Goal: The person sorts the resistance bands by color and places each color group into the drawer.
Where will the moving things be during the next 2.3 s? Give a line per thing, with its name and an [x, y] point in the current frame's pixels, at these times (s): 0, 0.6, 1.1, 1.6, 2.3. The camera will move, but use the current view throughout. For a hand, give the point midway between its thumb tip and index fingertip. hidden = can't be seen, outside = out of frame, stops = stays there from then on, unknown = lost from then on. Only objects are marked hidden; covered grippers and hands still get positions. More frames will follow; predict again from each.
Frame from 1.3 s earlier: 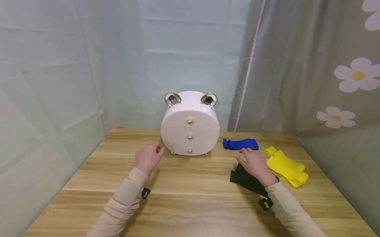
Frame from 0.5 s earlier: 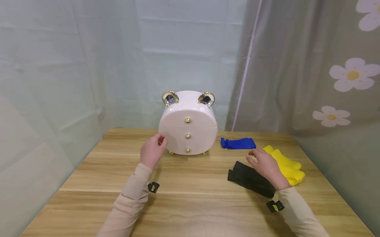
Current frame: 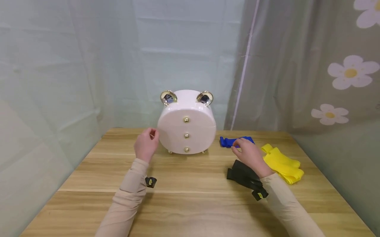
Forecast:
left hand: [151, 132] [152, 122] [151, 115] stops
right hand: [226, 148] [209, 140] [189, 133] [178, 122] [178, 124]

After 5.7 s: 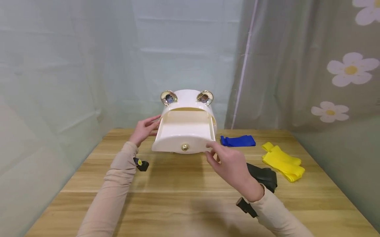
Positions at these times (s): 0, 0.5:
right hand: [200, 152] [223, 154]

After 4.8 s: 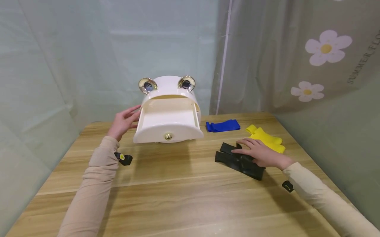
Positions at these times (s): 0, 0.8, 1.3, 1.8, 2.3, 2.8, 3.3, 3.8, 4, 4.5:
black resistance band: [230, 149] [230, 149] [230, 149] [230, 149] [247, 156] [245, 158] [244, 159] [241, 156] [241, 149] [236, 124]
black resistance band: [243, 165] [247, 165] [249, 172] [249, 176] stops
right hand: [238, 156] [259, 166] [252, 175] [245, 153] [237, 151] [230, 152] [230, 153] [230, 151] [230, 140] [228, 118]

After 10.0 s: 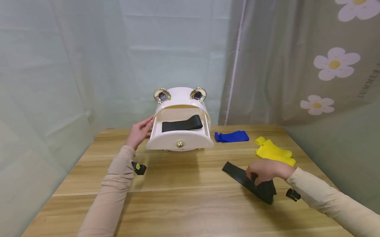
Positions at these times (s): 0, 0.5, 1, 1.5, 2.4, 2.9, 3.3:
black resistance band: [254, 184] [248, 178] [244, 174] [244, 177] [244, 176] [242, 156] [241, 136]
right hand: [247, 184] [232, 167] [226, 163] [226, 168] [227, 165] [229, 147] [231, 125]

